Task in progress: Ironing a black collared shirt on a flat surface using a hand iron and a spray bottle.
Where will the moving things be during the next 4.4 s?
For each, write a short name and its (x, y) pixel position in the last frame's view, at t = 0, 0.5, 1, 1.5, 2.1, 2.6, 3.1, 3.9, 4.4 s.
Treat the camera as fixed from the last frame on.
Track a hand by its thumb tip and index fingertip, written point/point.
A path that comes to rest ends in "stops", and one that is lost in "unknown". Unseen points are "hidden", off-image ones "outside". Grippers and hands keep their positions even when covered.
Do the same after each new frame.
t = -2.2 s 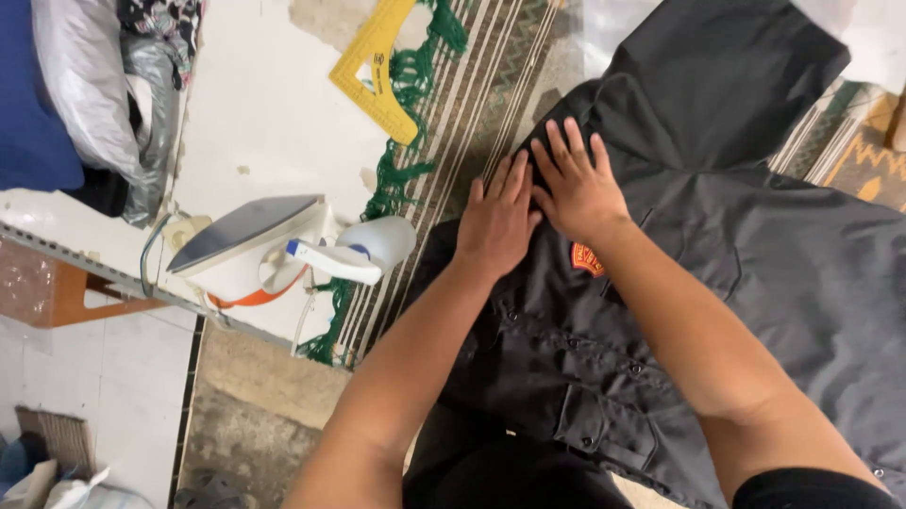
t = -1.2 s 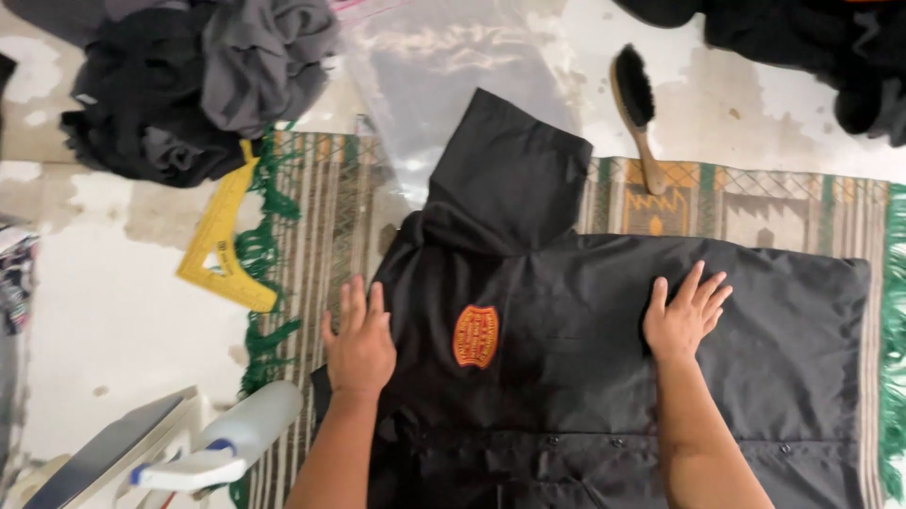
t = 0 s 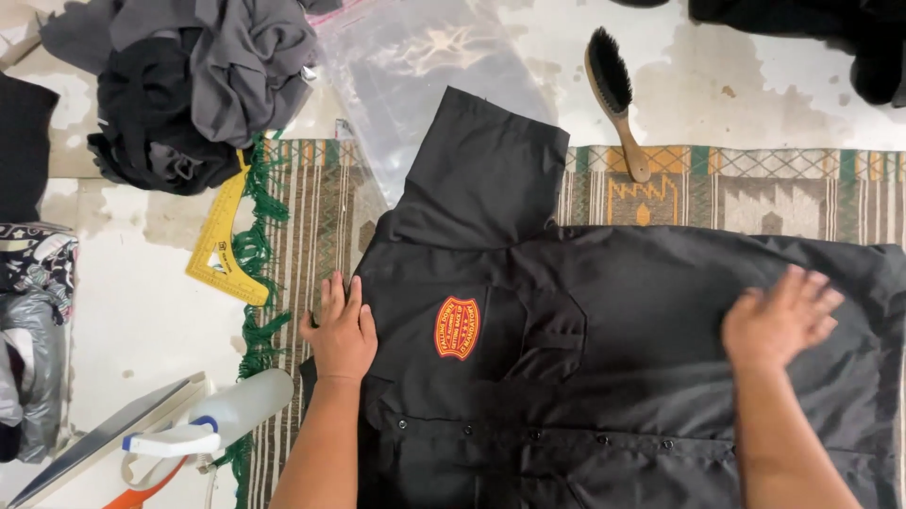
white spray bottle: (234, 411) (234, 411) (234, 411) (234, 411) (234, 411) (234, 411) (233, 411) (481, 457) outside
left hand: (365, 308)/(356, 280) (416, 302)/(392, 264) (449, 317)/(439, 275) (423, 311)/(410, 270) (392, 381)/(373, 335) (361, 451)/(369, 430) outside/(289, 506) (373, 401)/(356, 348) (368, 408)/(353, 353)
right hand: (745, 298)/(787, 276) (602, 276)/(620, 242) (556, 311)/(569, 276) (441, 323)/(437, 283) (425, 366)/(423, 318) (389, 378)/(391, 336) (221, 438)/(205, 408) (463, 442)/(451, 419) (499, 508)/(486, 496)

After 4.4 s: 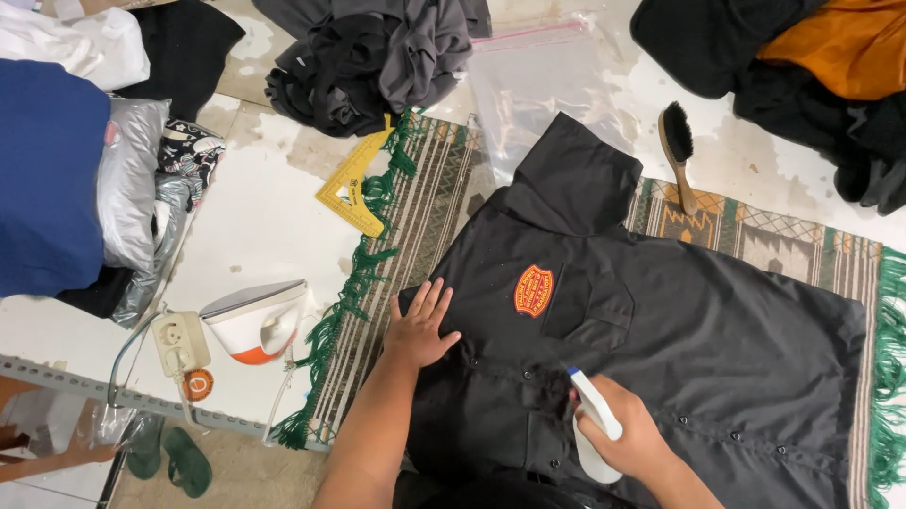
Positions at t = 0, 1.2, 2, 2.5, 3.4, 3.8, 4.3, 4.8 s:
white and orange iron: (259, 321) (259, 321) (259, 321) (254, 315) (554, 298) (489, 298) (493, 279) (474, 282)
white spray bottle: (596, 431) (629, 451) (352, 254) (298, 217) (288, 217) stops
left hand: (460, 332)/(449, 288) (456, 340)/(444, 302) (298, 372)/(259, 375) (277, 347)/(276, 347) (430, 309)/(431, 302) (446, 336)/(426, 289) (434, 326)/(427, 291) (426, 324)/(419, 291)
right hand: (582, 411)/(571, 401) (617, 441)/(614, 405) (344, 258)/(352, 217) (292, 237)/(302, 185) (566, 338)/(569, 328) (485, 278)/(503, 287) (493, 264)/(512, 278) (474, 269)/(493, 283)

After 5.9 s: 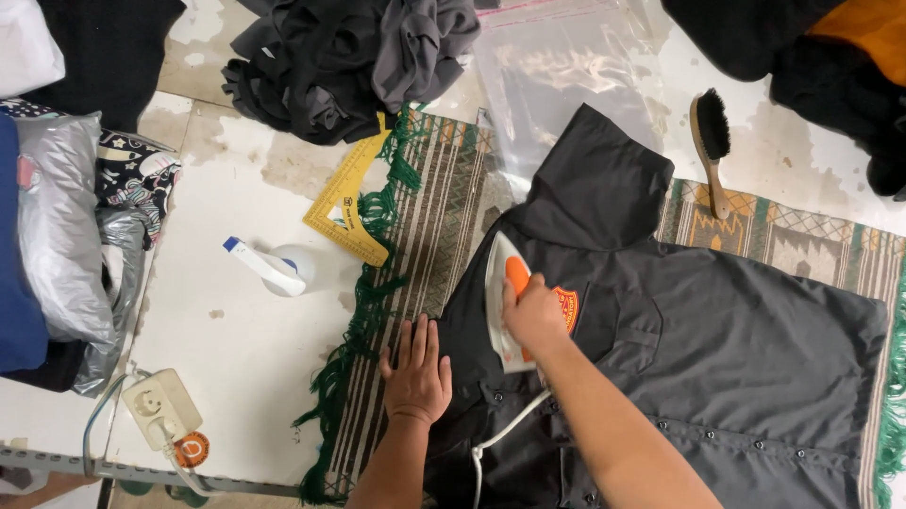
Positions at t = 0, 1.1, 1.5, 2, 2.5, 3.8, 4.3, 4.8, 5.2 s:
white and orange iron: (510, 301) (499, 331) (520, 309) (519, 306) (508, 312) (504, 329) (538, 337) (520, 343) (533, 335)
left hand: (447, 359)/(434, 323) (444, 360)/(430, 324) (444, 358)/(431, 323) (444, 358)/(431, 323) (443, 358)/(430, 323) (443, 361)/(430, 325) (451, 305)/(443, 318) (447, 314)/(443, 317) (453, 316)/(441, 306)
right hand: (504, 286)/(525, 298) (497, 310)/(518, 319) (526, 286)/(538, 304) (515, 291)/(535, 300) (499, 300)/(522, 305) (494, 333)/(517, 330) (533, 324)/(550, 331) (512, 340)/(531, 336) (525, 323)/(548, 324)

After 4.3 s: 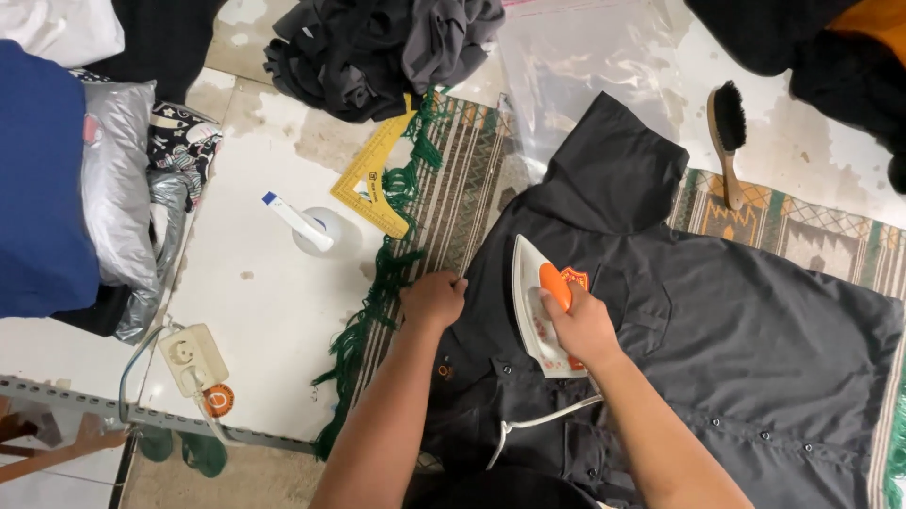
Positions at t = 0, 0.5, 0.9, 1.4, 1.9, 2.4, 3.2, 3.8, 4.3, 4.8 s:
white and orange iron: (546, 308) (529, 312) (542, 309) (605, 310) (617, 310) (644, 316) (706, 357) (721, 398) (739, 396) (658, 393)
left hand: (465, 278)/(456, 291) (460, 284)/(456, 288) (466, 285)/(455, 276) (547, 315)/(532, 275) (545, 296)/(551, 262) (558, 293)/(569, 266) (567, 302)/(582, 280) (593, 313)/(595, 278) (574, 316)/(564, 276) (549, 321)/(541, 285)
right hand: (542, 294)/(559, 304) (522, 307)/(540, 307) (535, 294)/(557, 300) (614, 300)/(616, 318) (625, 307)/(624, 321) (659, 308)/(655, 327) (721, 358)/(712, 374) (728, 414)/(724, 418) (730, 414)/(735, 418) (650, 422)/(653, 409)

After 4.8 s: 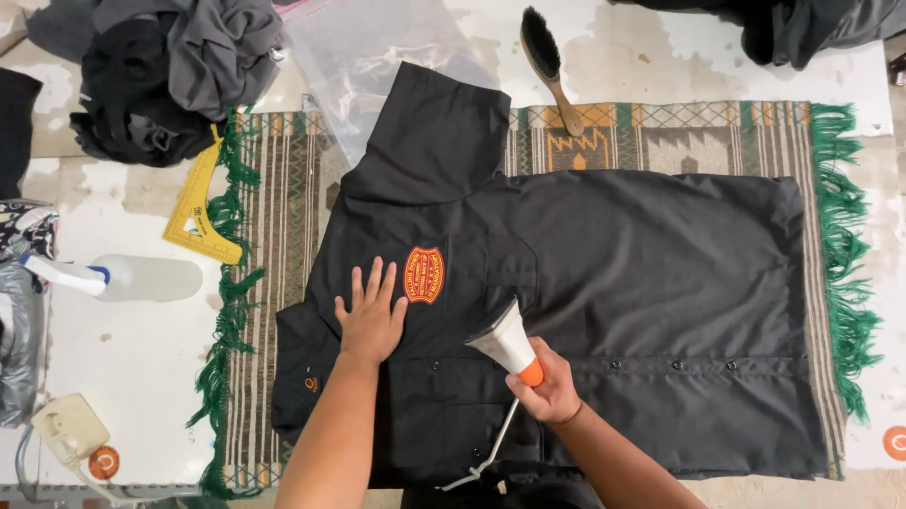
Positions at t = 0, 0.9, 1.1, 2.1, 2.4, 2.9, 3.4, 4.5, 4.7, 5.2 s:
white and orange iron: (508, 344) (515, 350) (515, 350) (515, 350) (515, 350) (515, 350) (522, 349) (320, 314) (354, 279) (344, 260)
left hand: (405, 299)/(393, 265) (402, 296)/(377, 262) (402, 295)/(376, 262) (411, 256)/(398, 220) (417, 256)/(399, 220) (419, 259)/(398, 220) (324, 310)/(307, 282) (310, 325)/(318, 305) (314, 329)/(324, 305) (317, 332)/(322, 294)
right hand: (509, 376)/(512, 362) (615, 284)/(636, 254) (617, 287)/(638, 255) (514, 251)/(514, 219) (500, 251)/(498, 219) (517, 234)/(522, 204) (536, 402)/(554, 349) (350, 308)/(387, 300) (375, 257)/(411, 264) (362, 242)/(399, 249)

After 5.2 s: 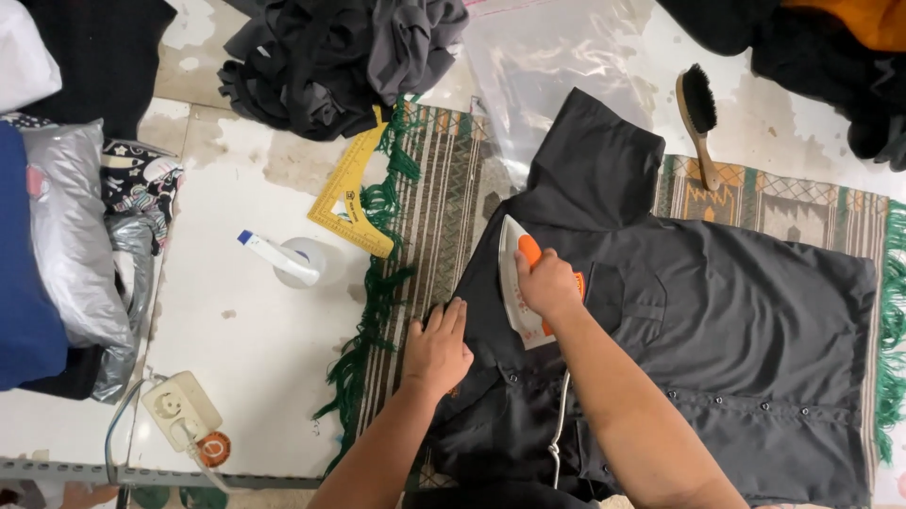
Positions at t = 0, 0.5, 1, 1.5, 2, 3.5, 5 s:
white and orange iron: (525, 280) (521, 285) (522, 286) (530, 322) (527, 318) (519, 308) (570, 262)
left hand: (461, 342)/(466, 303) (459, 303)/(464, 287) (456, 304)/(459, 281) (454, 305)/(450, 299) (453, 308)/(445, 311) (452, 310)/(455, 303) (454, 313)/(463, 299)
right hand: (516, 259)/(540, 269) (510, 263)/(533, 275) (509, 268)/(532, 280) (509, 337)/(529, 324) (512, 317)/(534, 313) (507, 299)/(529, 300) (548, 269)/(568, 259)

